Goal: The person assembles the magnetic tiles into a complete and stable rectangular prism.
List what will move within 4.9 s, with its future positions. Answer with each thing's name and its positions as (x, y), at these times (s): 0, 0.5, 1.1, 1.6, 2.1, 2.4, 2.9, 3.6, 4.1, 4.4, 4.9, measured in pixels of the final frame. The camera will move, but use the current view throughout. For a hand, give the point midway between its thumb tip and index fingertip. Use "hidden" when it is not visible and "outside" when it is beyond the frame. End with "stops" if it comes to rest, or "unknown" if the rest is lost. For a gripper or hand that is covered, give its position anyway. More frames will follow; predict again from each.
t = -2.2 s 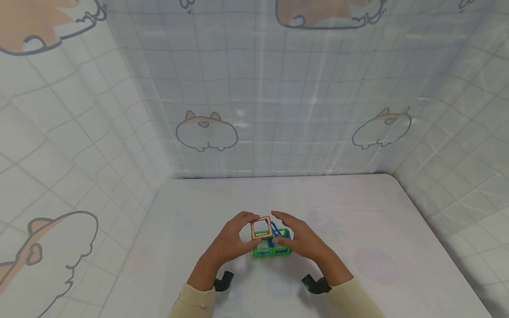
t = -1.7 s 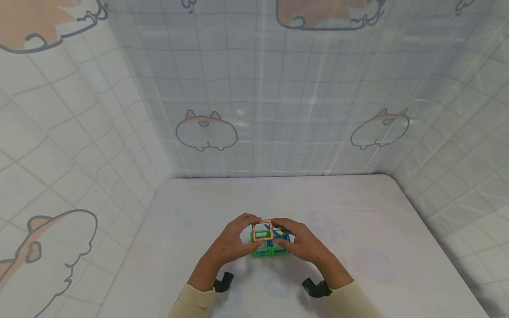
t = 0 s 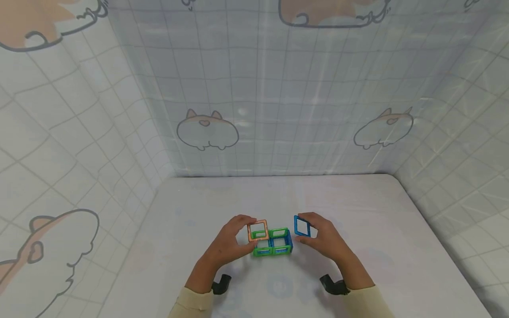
blue square magnetic tile: (302, 226) (311, 233) (315, 237) stops
right hand: (290, 229) (300, 236) (304, 241) (307, 242) (297, 242) (287, 249) (282, 250) (282, 251) (283, 251) (282, 251) (287, 249)

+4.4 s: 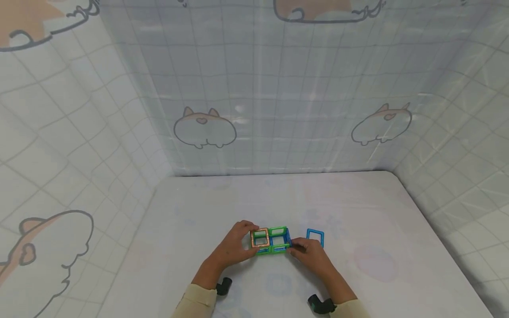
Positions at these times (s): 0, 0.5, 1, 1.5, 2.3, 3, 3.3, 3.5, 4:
blue square magnetic tile: (315, 238) (315, 238) (315, 238) (315, 237) (314, 236) (297, 232) (290, 230) (286, 229) (279, 229)
right hand: (281, 250) (285, 248) (301, 239) (310, 238) (310, 239) (293, 236) (286, 234) (281, 233) (272, 233)

